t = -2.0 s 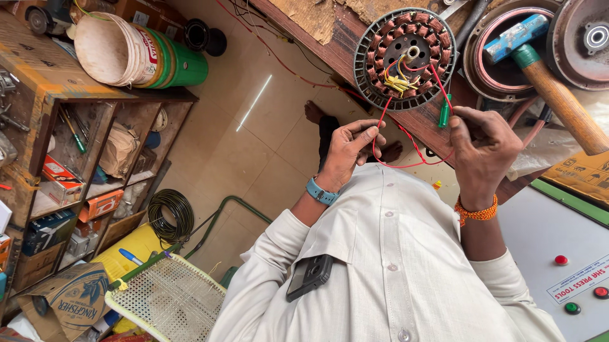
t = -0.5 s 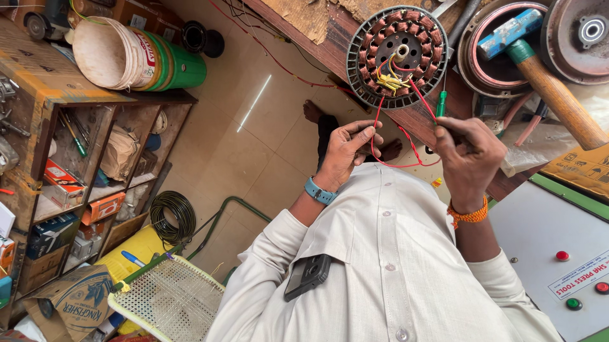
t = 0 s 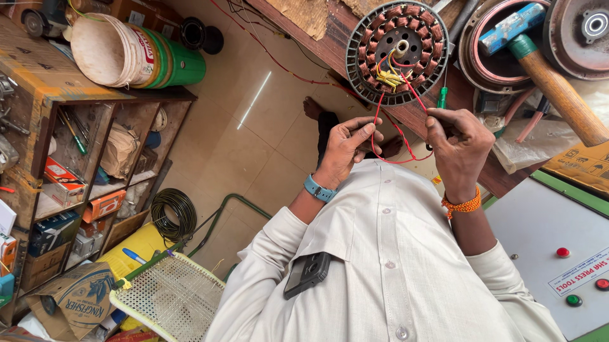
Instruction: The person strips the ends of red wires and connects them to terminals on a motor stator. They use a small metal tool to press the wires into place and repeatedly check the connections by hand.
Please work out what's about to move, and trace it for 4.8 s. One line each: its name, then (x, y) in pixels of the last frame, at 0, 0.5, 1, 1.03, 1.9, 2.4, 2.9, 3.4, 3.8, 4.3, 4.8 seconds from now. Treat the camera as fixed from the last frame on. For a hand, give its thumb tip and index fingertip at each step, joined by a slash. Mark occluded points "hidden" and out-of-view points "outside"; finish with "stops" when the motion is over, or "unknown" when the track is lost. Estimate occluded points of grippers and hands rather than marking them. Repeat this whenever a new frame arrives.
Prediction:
pair of red test lead wires: (400, 161) (400, 158) (408, 145) (409, 145) (260, 109) (227, 85) (214, 120) (209, 103) (216, 93) (217, 98) (213, 99)
flat metal scraper blade: (442, 5) (442, 5) (442, 5) (442, 5) (442, 5) (442, 5) outside outside outside (426, 33) (437, 29)
left hand: (373, 123)/(382, 119) (371, 128)/(380, 123) (399, 165)/(405, 159) (401, 164)/(408, 158) (230, 96)/(231, 84) (201, 69)/(203, 58) (195, 110)/(198, 101) (191, 94)/(198, 84) (196, 82)/(204, 73) (196, 87)/(203, 77) (193, 89)/(200, 79)
right hand: (430, 119)/(432, 111) (444, 118)/(447, 113) (416, 151)/(445, 126) (412, 153)/(441, 128) (516, 102)/(518, 102) (467, 28)/(478, 25) outside outside (474, 14)/(468, 3) (440, 55)/(419, 32) (450, 36)/(431, 18)

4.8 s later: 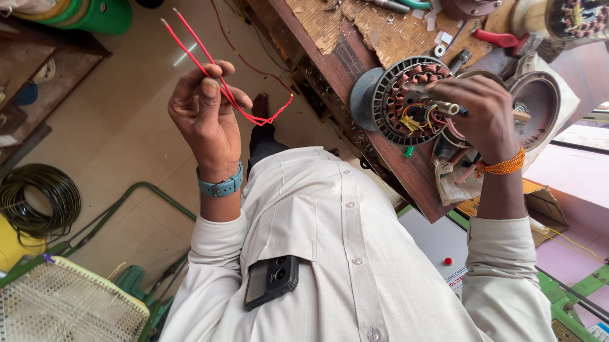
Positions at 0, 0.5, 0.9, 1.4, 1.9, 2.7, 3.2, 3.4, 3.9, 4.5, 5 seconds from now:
pair of red test lead wires: (231, 101) (332, 101) (359, 120) (380, 158) (362, 154) (359, 157) (358, 155) (357, 155) (357, 155) (359, 157) (351, 156)
flat metal scraper blade: (466, 103) (533, 88) stops
left hand: (211, 83)/(219, 72) (324, 102)/(334, 98) (360, 128)/(364, 126) (349, 85)/(358, 88) (358, 89)/(364, 80) (358, 90)/(365, 80) (355, 89)/(367, 79) stops
right hand: (449, 100)/(442, 82) (560, 82)/(551, 75) (350, 144)/(348, 133) (462, 196)/(455, 189) (433, 175)/(435, 172) (418, 164)/(420, 160) (416, 164)/(420, 159) (415, 163)/(418, 160) (415, 164)/(418, 161) (418, 173)/(419, 170) (403, 167)/(407, 163)

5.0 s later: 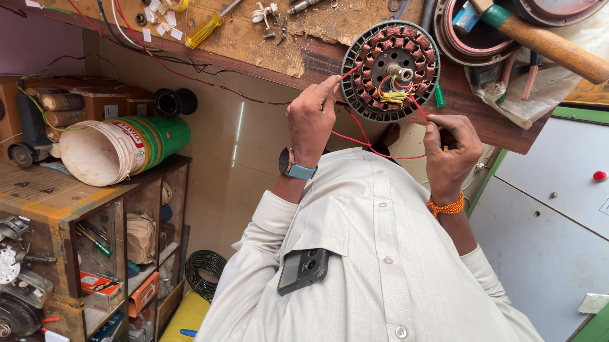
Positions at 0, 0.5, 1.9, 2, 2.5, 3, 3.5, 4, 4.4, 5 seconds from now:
pair of red test lead wires: (369, 146) (380, 145) (262, 159) (261, 169) (254, 159) (267, 145) (269, 145) (263, 152) (266, 150) (308, 134)
flat metal scraper blade: (481, 5) (481, 5) outside outside outside (497, 57) (509, 27) outside outside outside
left hand: (332, 90)/(336, 74) (328, 90)/(327, 76) (240, 166)/(249, 152) (238, 177)/(246, 162) (231, 163)/(241, 151) (234, 145)/(245, 134) (236, 144)/(248, 135) (231, 153)/(242, 144) (236, 152)/(247, 142) (296, 130)/(308, 128)
right hand: (431, 124)/(432, 118) (461, 123)/(461, 117) outside outside outside (492, 50)/(495, 27) (471, 44)/(452, 40) (456, 34)/(436, 29) (460, 28)/(440, 27) outside

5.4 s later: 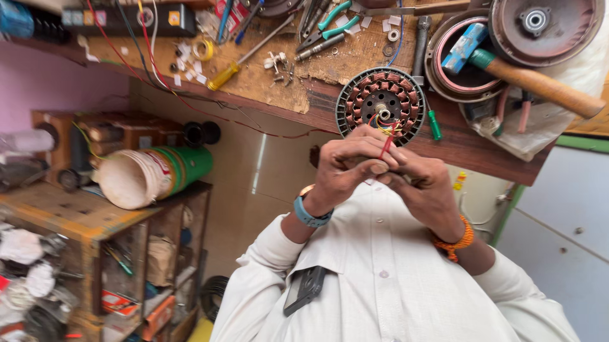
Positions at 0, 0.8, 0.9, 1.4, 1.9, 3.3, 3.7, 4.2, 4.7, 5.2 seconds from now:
pair of red test lead wires: (385, 147) (392, 158) (389, 159) (391, 159) (380, 165) (377, 168) (375, 167) (366, 164) (368, 167) (380, 164)
left hand: (387, 167)/(393, 161) (378, 76)/(380, 62) (378, 76)/(382, 66) (371, 84)/(379, 76) (365, 89)/(379, 78) (363, 88)/(379, 77) (362, 88)/(378, 77) (343, 83)/(346, 72) (343, 93)/(344, 82) (337, 100)/(339, 87)
right hand: (378, 176)/(377, 166) (480, 135)/(489, 126) (468, 134)/(473, 128) (463, 140)/(464, 135) (435, 157)/(435, 149) (425, 163)/(426, 156) (425, 159)/(425, 151) (429, 158)/(428, 150) (430, 155)/(429, 149) (454, 156)/(461, 148)

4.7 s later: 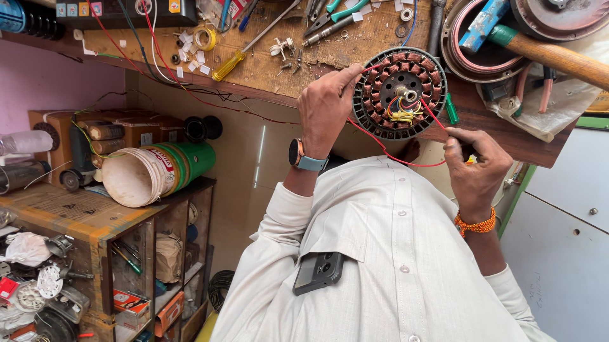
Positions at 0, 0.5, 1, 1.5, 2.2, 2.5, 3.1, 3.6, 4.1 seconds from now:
pair of red test lead wires: (386, 153) (400, 149) (406, 156) (422, 164) (437, 161) (436, 159) (436, 154) (437, 151) (441, 150)
left hand: (359, 76)/(359, 64) (352, 84)/(354, 70) (356, 112)/(362, 104) (386, 138)/(389, 133) (391, 137)/(394, 135) (387, 139)/(388, 138) (385, 136)/(386, 137) (384, 135)/(386, 137) (377, 142)/(383, 140)
right hand: (452, 138)/(450, 132) (479, 138)/(486, 129) (481, 140)/(484, 142) (490, 137)/(492, 142) (500, 130)/(502, 133) (487, 123)/(491, 120) (467, 92)/(465, 89) (473, 85)/(472, 80) (511, 88)/(509, 83)

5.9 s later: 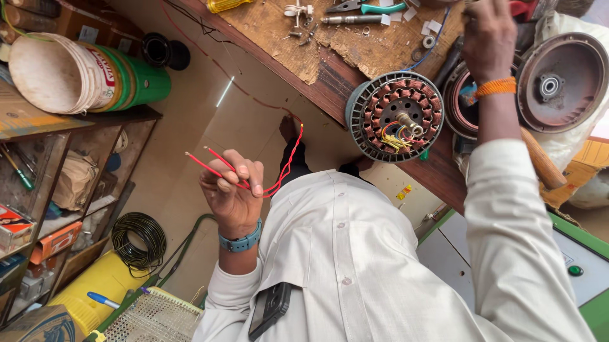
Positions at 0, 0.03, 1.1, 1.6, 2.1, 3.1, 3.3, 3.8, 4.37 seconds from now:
pair of red test lead wires: (249, 185) (250, 185) (248, 144) (245, 147) (241, 153) (233, 164) (233, 162) (238, 160) (238, 162)
flat metal scraper blade: hidden hidden (430, 144) (432, 146) (439, 129) (439, 115) (435, 112) (439, 111) (433, 98)
left hand: (222, 186)/(234, 179) (221, 185)/(234, 178) (220, 134)/(237, 131) (216, 136)/(233, 133) (213, 143)/(229, 139) (202, 153)/(217, 150) (204, 152)/(220, 148) (211, 149)/(226, 146) (211, 152)/(229, 147)
right hand: (479, 4)/outside (479, 4)/outside (438, 116)/(444, 117) (438, 113)/(443, 114) (438, 109)/(445, 108) (437, 104)/(445, 104) (433, 104)/(443, 105) (436, 104)/(443, 104) (432, 99)/(439, 95)

